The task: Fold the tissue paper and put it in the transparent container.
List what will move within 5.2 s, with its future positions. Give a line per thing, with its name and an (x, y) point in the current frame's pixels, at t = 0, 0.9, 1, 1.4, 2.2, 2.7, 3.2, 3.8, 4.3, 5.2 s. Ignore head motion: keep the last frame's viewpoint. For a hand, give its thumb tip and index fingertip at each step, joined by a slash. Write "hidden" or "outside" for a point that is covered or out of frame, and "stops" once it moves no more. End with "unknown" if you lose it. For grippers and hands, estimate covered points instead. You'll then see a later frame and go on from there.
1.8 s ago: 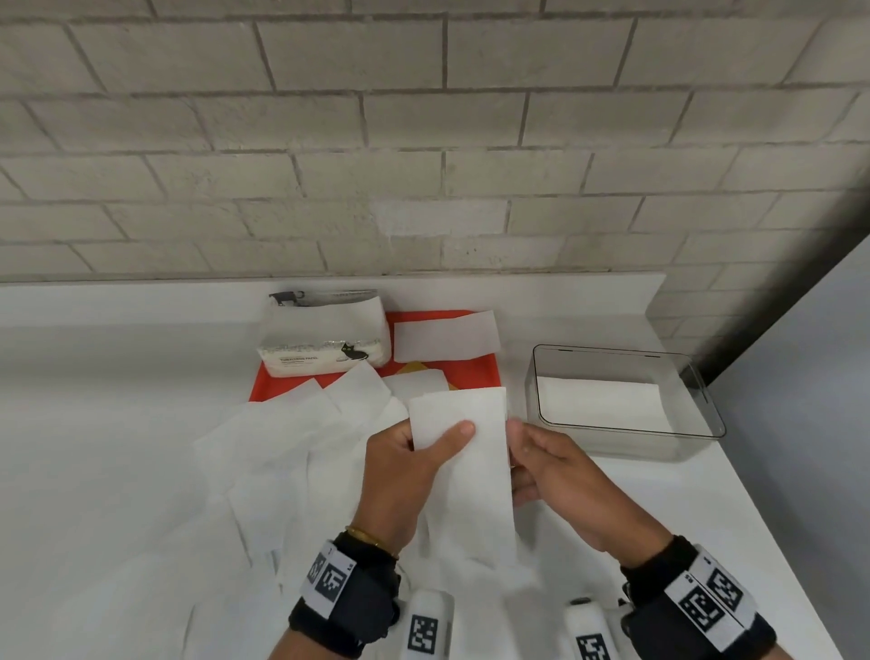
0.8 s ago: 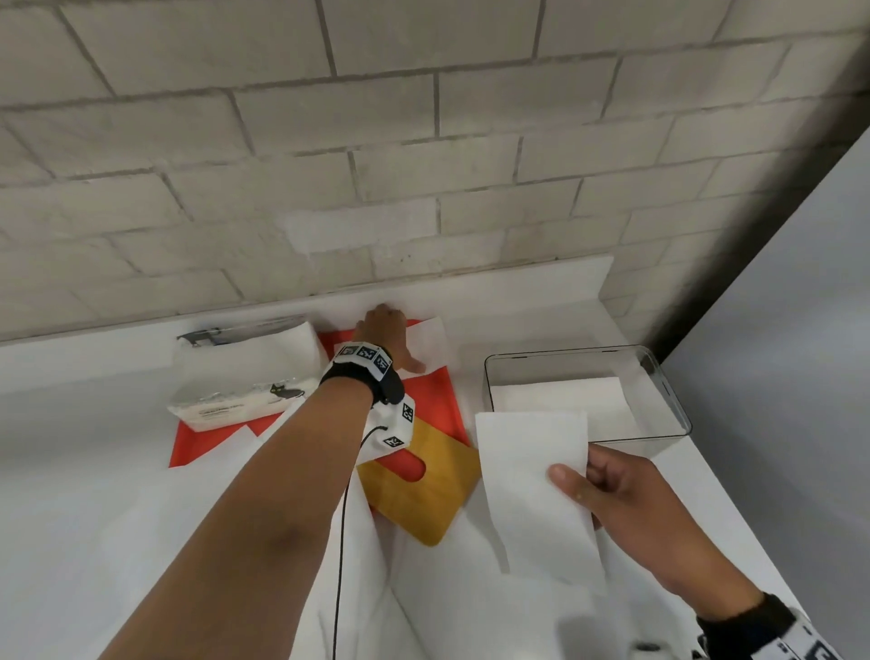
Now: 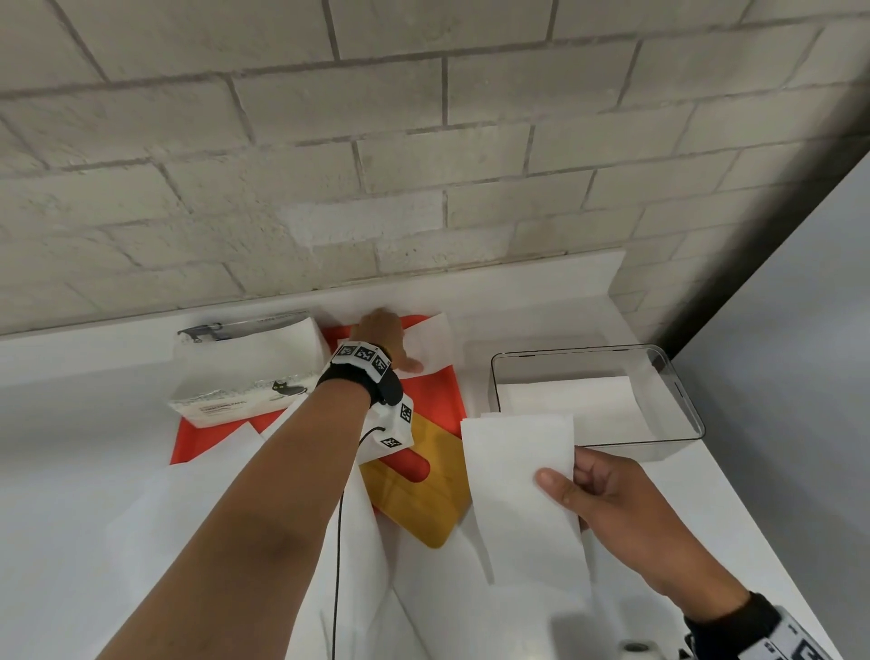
stack of white tissues: (523, 497) (521, 502) (520, 502) (522, 496) (498, 490) (449, 525) (467, 549) (533, 594) (543, 545) (572, 401)
white tissue sheet: (424, 343) (419, 347) (418, 346) (427, 358) (425, 405) hidden hidden hidden hidden hidden
left hand: (422, 369)/(393, 333) (418, 375)/(374, 326) (417, 378)/(375, 329) (414, 380)/(402, 351) (424, 404)/(435, 406) (380, 479)/(418, 468) (422, 524)/(424, 490) (494, 621)/(478, 588) (458, 579)/(442, 550) (395, 447)/(370, 392)
right hand: (545, 472)/(526, 463) (544, 477)/(525, 469) (542, 478)/(523, 470) (544, 472)/(525, 468) (527, 456)/(505, 443) (463, 478)/(463, 477) (485, 610)/(484, 571) (568, 643)/(568, 596) (577, 562)/(579, 543) (615, 391)/(637, 368)

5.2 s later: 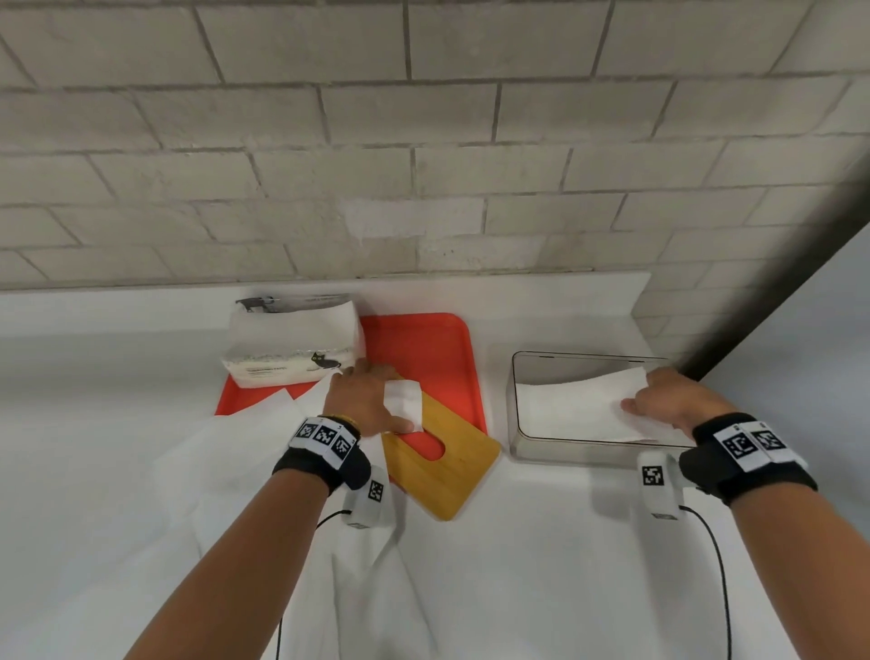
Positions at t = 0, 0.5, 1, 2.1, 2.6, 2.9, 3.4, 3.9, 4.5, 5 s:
stack of white tissues: (585, 408) (577, 412) (593, 446) stops
white tissue sheet: (402, 404) (394, 397) (381, 356) (457, 547) (438, 543) (387, 554) (364, 564) (346, 550) (409, 549) (385, 509)
white tissue sheet: hidden hidden hidden (360, 494) (317, 514) (302, 525) hidden hidden hidden hidden
white tissue sheet: (221, 450) (221, 450) (221, 450) (221, 450) (221, 450) (221, 450) (221, 450) (221, 450) (221, 450) (226, 403)
left hand: (414, 427)/(396, 376) (410, 412)/(391, 373) (392, 340)/(382, 322) (354, 452)/(334, 429) (280, 457)/(268, 484) (278, 472)/(270, 492) (319, 494)/(330, 483) (306, 487)/(347, 489) (259, 440)/(224, 414) (207, 412)/(197, 421)
right hand: (626, 400)/(651, 382) (602, 405)/(648, 375) (578, 475)/(569, 479) (451, 533)/(444, 519) (440, 528)/(426, 513) (404, 541)/(385, 514) (364, 533)/(373, 463) (360, 532)/(360, 517) (408, 506)/(400, 478) (396, 477)/(385, 447)

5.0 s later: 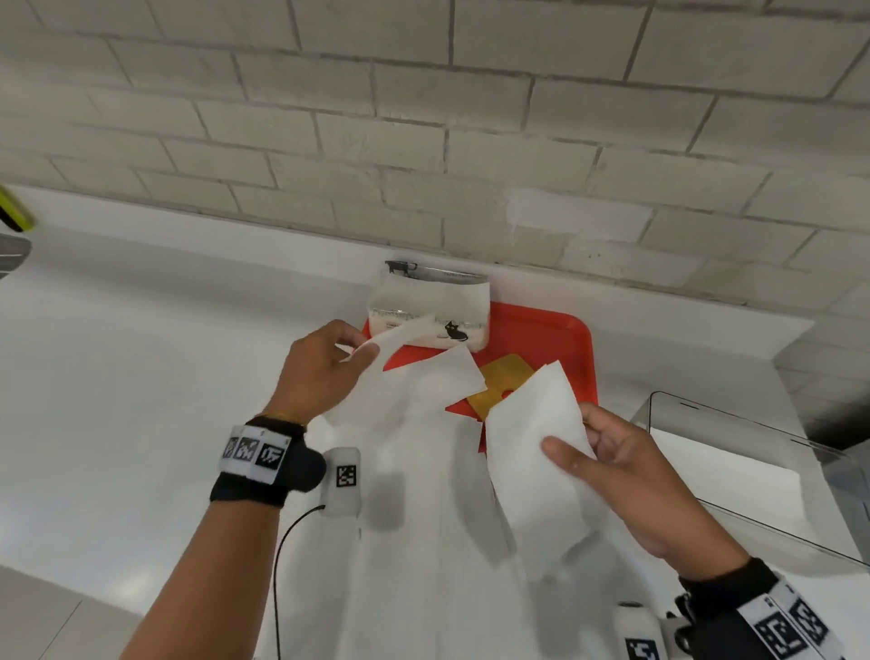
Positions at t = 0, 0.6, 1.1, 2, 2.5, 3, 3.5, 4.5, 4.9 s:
white tissue sheet: (541, 467) (503, 481) (501, 504) (524, 538) (540, 529) (580, 522) (606, 534) (678, 497) (739, 478)
left hand: (374, 346)/(364, 352) (462, 463)/(481, 448) (491, 475)/(480, 455) (498, 562)/(487, 531) (513, 540)/(496, 521) (538, 527)/(526, 508) (582, 545)/(572, 518) (541, 496)/(538, 482) (492, 506)/(496, 501)
right hand: (551, 443)/(541, 414) (514, 430)/(510, 422) (506, 470)/(503, 453) (551, 583)/(558, 536) (581, 553)/(579, 535) (627, 550)/(627, 532) (644, 571)/(653, 553) (745, 505)/(739, 498) (797, 487)/(804, 489)

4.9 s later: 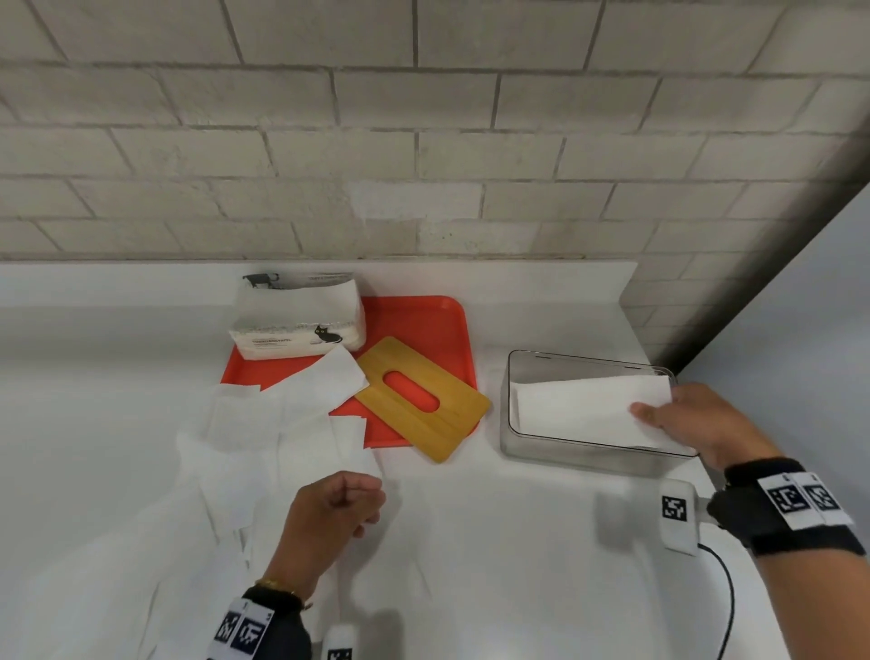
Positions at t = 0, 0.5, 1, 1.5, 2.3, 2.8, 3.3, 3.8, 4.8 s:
white tissue sheet: (595, 411) (574, 409) (543, 489) stops
transparent plastic container: (595, 412) (595, 412) (586, 411) (574, 477) (531, 516) stops
white tissue sheet: hidden hidden hidden hidden hidden (101, 591) (136, 576) (158, 555) (68, 590)
white tissue sheet: hidden hidden hidden hidden (325, 592) (325, 592) (325, 592) (325, 578) (126, 603)
left hand: (377, 499)/(379, 493) (461, 449)/(462, 452) (514, 423)/(511, 426) (467, 491)/(475, 502) (306, 576)/(227, 543) (275, 569)/(243, 540) (125, 583)/(104, 548) (136, 578)/(110, 543) (3, 583)/(34, 536)
right hand: (631, 407)/(639, 406) (622, 404)/(635, 397) (636, 411)/(642, 409) (599, 449)/(614, 436) (425, 532)/(417, 510) (353, 529)/(378, 454) (355, 524)/(384, 479) (365, 514)/(395, 458) (250, 507)/(285, 541)

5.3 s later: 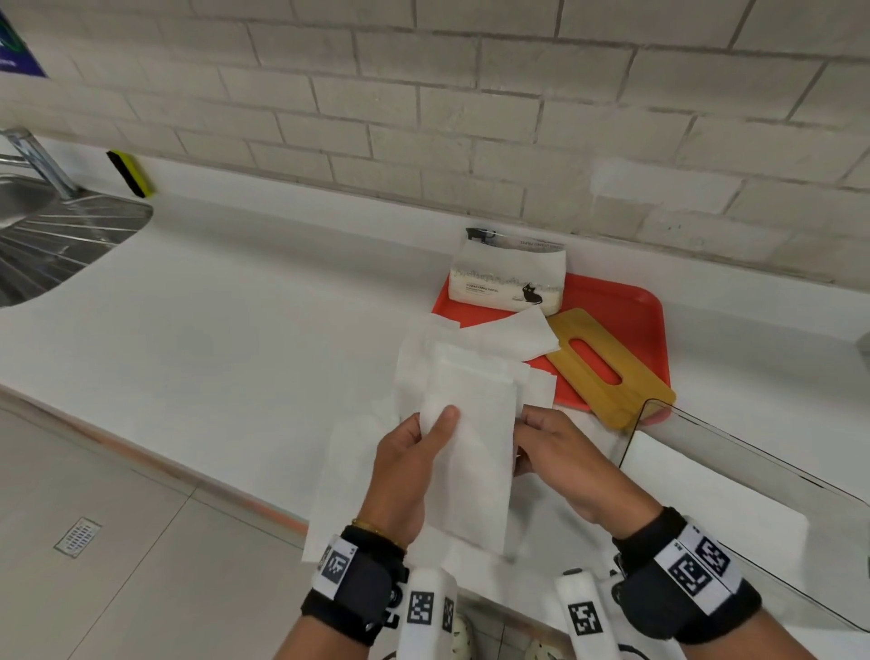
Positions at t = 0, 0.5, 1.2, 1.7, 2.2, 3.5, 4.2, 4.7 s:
white tissue sheet: (469, 449) (449, 447) (445, 492) (455, 494) (469, 498) (494, 502) (749, 479) (727, 498)
left hand: (453, 411)/(463, 413) (425, 459)/(419, 426) (422, 514)/(408, 497) (419, 522)/(417, 496) (404, 519)/(410, 496) (448, 511)/(449, 493) (392, 456)/(392, 450) (392, 479)/(346, 456)
right hand: (500, 413)/(475, 433) (498, 472)/(504, 460) (473, 518)/(480, 482) (483, 510)/(491, 490) (500, 512)/(504, 486) (523, 506)/(522, 484) (787, 492)/(793, 510) (780, 515)/(782, 513)

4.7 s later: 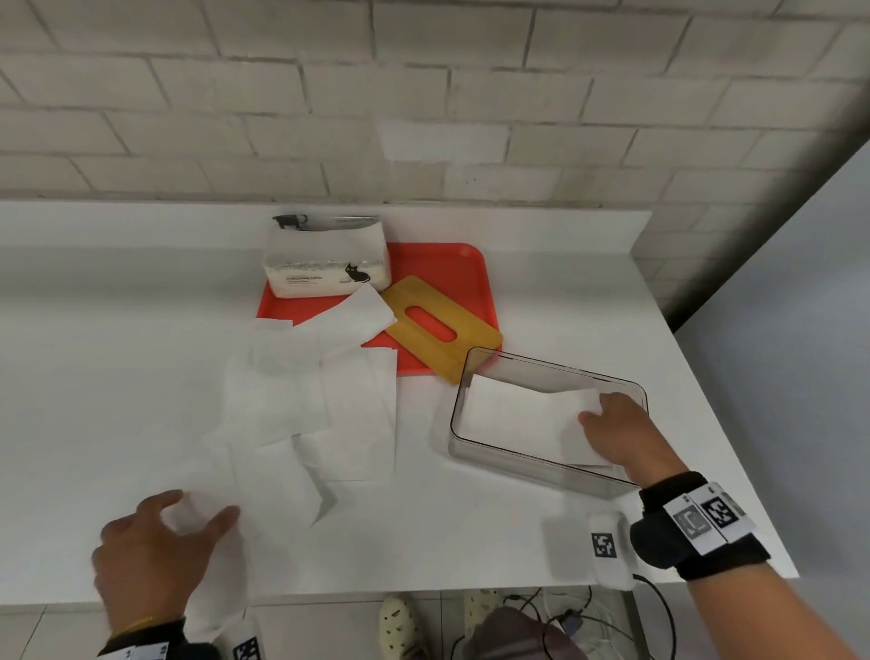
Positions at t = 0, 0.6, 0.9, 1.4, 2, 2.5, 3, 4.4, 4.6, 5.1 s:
white tissue sheet: (533, 420) (498, 429) stops
white tissue sheet: (211, 524) (211, 524) (187, 544) (190, 557) (208, 542) (258, 523) (248, 510) (345, 455) (314, 469) (302, 479)
white tissue sheet: (276, 490) (276, 490) (276, 490) (276, 490) (263, 489) (277, 512) hidden hidden hidden hidden
left hand: (241, 513)/(181, 508) (237, 527)/(140, 541) (214, 558)/(126, 548) (182, 582)/(109, 575) (179, 564)/(189, 533) (210, 507)/(226, 511) (182, 510)/(215, 497) (207, 471)/(181, 504) (205, 484)/(213, 466) (244, 459)/(281, 446)
right hand: (587, 415)/(592, 411) (561, 416)/(568, 399) (453, 404)/(452, 403) (267, 509)/(290, 458) (275, 515)/(297, 503) (249, 539)/(235, 484) (236, 543)/(228, 494) (324, 435)/(322, 426) (291, 447)/(287, 434) (272, 447)/(274, 423)

